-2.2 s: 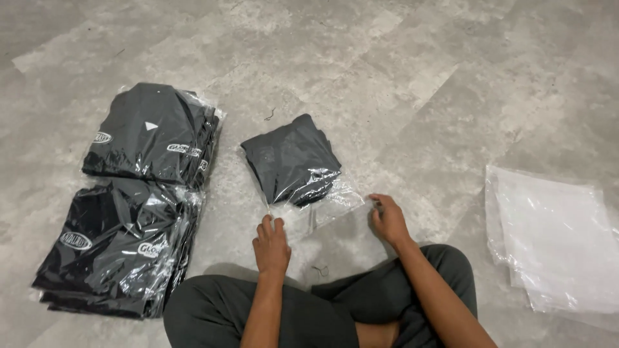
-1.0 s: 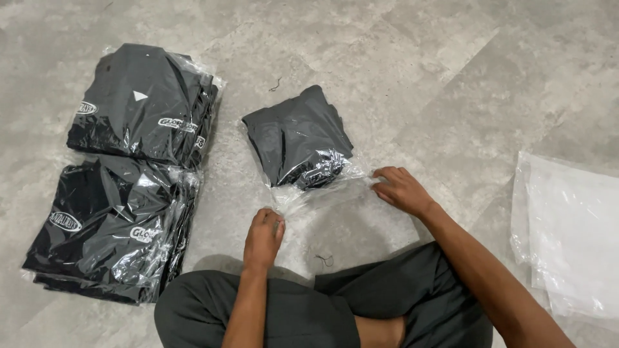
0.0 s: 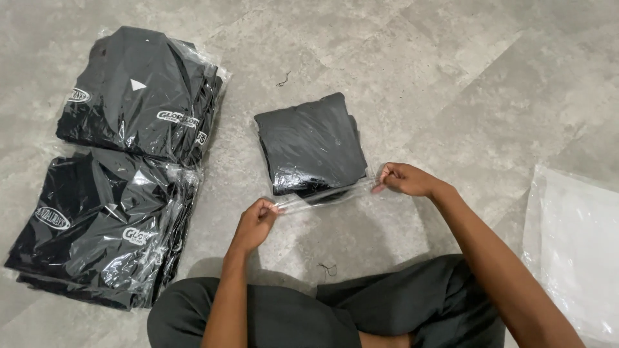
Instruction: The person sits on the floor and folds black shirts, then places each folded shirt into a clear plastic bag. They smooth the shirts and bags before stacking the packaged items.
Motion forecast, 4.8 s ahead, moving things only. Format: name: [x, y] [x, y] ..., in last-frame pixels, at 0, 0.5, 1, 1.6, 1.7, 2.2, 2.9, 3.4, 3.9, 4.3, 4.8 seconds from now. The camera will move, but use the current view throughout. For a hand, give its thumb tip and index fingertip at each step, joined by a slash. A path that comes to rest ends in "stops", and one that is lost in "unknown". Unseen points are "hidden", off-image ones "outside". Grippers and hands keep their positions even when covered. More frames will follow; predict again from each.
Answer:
left hand: [277, 210]/[278, 211] [274, 196]/[276, 198] [275, 194]/[270, 202] [272, 193]/[267, 203] [272, 192]/[269, 202] [258, 185]/[263, 198] [325, 174]/[317, 142] stops
right hand: [381, 181]/[378, 184] [375, 173]/[375, 177] [369, 171]/[372, 173] [368, 173]/[377, 171] [368, 172]/[377, 171] [382, 164]/[385, 166] [322, 175]/[316, 139] [323, 172]/[316, 140] stops

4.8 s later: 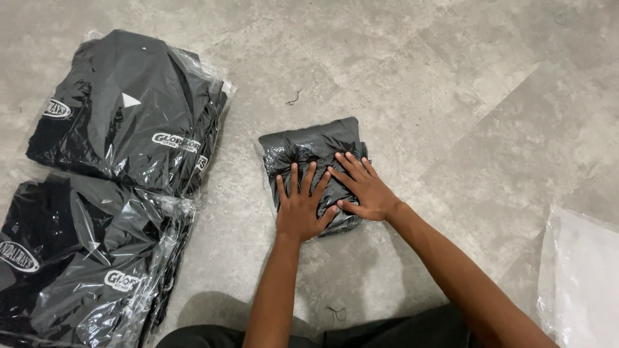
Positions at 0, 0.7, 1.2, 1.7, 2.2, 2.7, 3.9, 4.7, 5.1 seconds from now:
black shirt in clear plastic bag: [315, 176] [318, 179] [315, 180] [328, 202] [353, 233] [346, 230] [347, 223] stops
left hand: [336, 206]/[330, 173] [324, 196]/[324, 173] [351, 241]/[347, 220] [344, 246]/[349, 229] [309, 223]/[310, 225] [264, 208]/[270, 189] [347, 231]/[342, 202] stops
right hand: [334, 203]/[326, 169] [346, 172]/[346, 143] [339, 141]/[355, 130] [374, 220]/[375, 208] [412, 272]/[410, 269] [407, 267]/[385, 258] [351, 228]/[349, 199] stops

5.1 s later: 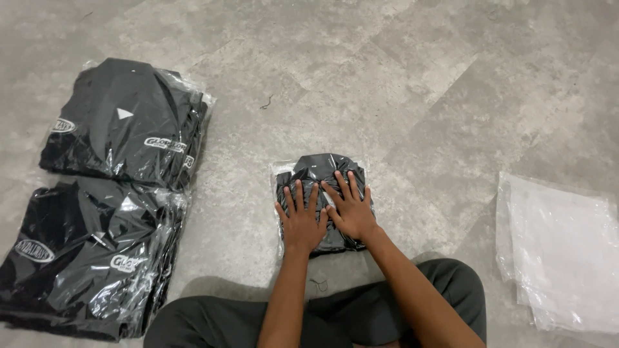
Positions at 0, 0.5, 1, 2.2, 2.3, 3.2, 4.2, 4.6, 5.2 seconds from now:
black shirt in clear plastic bag: [322, 205] [326, 207] [330, 218] outside outside outside hidden hidden hidden
left hand: [324, 209]/[316, 185] [281, 205]/[270, 202] [290, 202]/[287, 211] outside outside outside [311, 200]/[306, 170] outside/[553, 323] outside
right hand: [326, 206]/[321, 184] [364, 184]/[378, 179] [361, 192]/[366, 196] outside/[104, 330] outside outside/[146, 345] [348, 209]/[364, 174] outside/[612, 340] outside

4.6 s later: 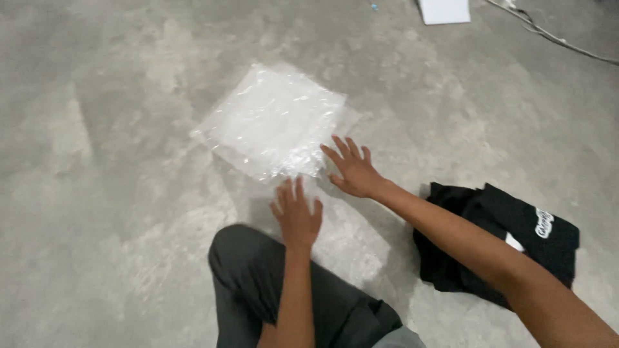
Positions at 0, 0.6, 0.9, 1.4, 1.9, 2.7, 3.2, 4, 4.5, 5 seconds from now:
folded black collared shirt: [517, 237] [523, 243] [521, 245] [477, 229] [399, 201] [400, 208] [400, 208] [402, 211] [401, 210] [398, 207]
pile of folded black shirts: [484, 246] [492, 243] [491, 245] [455, 229] [384, 205] [383, 210] stops
left hand: [317, 205]/[299, 182] [478, 251]/[425, 222] [474, 254]/[419, 232] [427, 226]/[383, 212] [356, 197]/[328, 198] [389, 250]/[369, 254] [401, 253]/[392, 261] [396, 258]/[394, 260] [400, 241]/[368, 232] [396, 238]/[359, 224]
right hand: [331, 178]/[322, 150] [531, 209]/[530, 206] [524, 217]/[529, 214] [489, 201]/[495, 203] [420, 173]/[428, 175] [427, 180]/[437, 187] [424, 177]/[438, 179] [438, 187]/[421, 174] [423, 170]/[419, 170] [405, 164]/[394, 157]

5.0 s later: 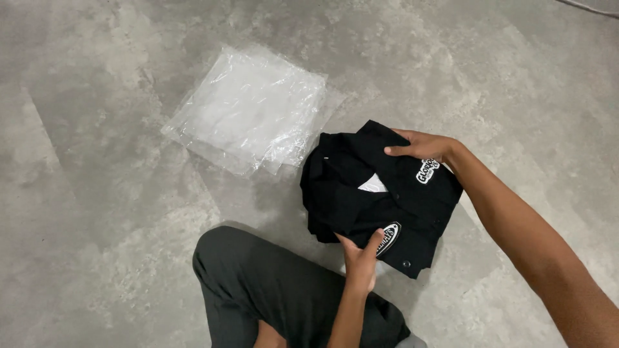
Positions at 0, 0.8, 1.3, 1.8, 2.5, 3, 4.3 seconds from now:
folded black collared shirt: [381, 196] [100, 243] [76, 330] [94, 318] [88, 315] stops
clear plastic bag: hidden hidden hidden hidden [246, 115] [247, 110] [192, 141]
left hand: [380, 231]/[343, 216] [86, 281]/[51, 270] outside outside [202, 163]/[178, 153] [272, 153]/[263, 138] [177, 179]/[151, 155]
right hand: [386, 150]/[376, 142] [111, 183]/[103, 164] [74, 287]/[76, 266] [98, 265]/[100, 244] [219, 125]/[221, 104] [279, 116]/[282, 97] [224, 115]/[229, 110]

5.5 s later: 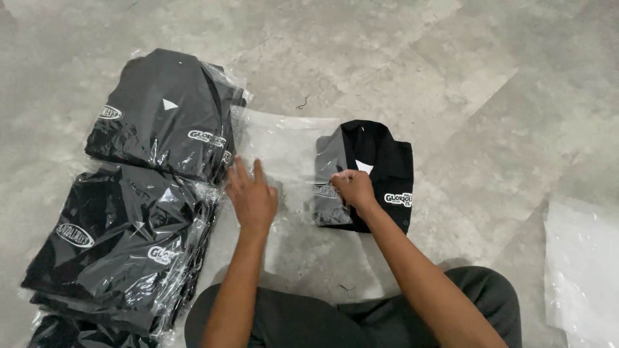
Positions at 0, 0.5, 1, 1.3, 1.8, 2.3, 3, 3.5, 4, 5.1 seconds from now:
folded black collared shirt: [366, 177] [365, 178] [387, 186] [447, 181] stops
clear plastic bag: [287, 166] [285, 178] [292, 175] [304, 186] [317, 188] [315, 188] [317, 187] [316, 188] [312, 195] [313, 200]
left hand: [269, 190]/[257, 163] [326, 207]/[312, 188] [326, 211]/[317, 192] [325, 211]/[318, 212] [306, 222]/[321, 210] [309, 223]/[320, 210] [351, 212]/[352, 191] [352, 213]/[351, 192] [346, 208]/[345, 185] [347, 184]/[347, 162]
right hand: [333, 179]/[332, 181] [403, 166]/[417, 166] [407, 183]/[420, 187] [458, 196]/[461, 214] [443, 208]/[430, 225] [362, 241]/[365, 232] [365, 236]/[367, 236] [394, 237]/[394, 243] [361, 206]/[364, 205] [358, 177]/[364, 171]

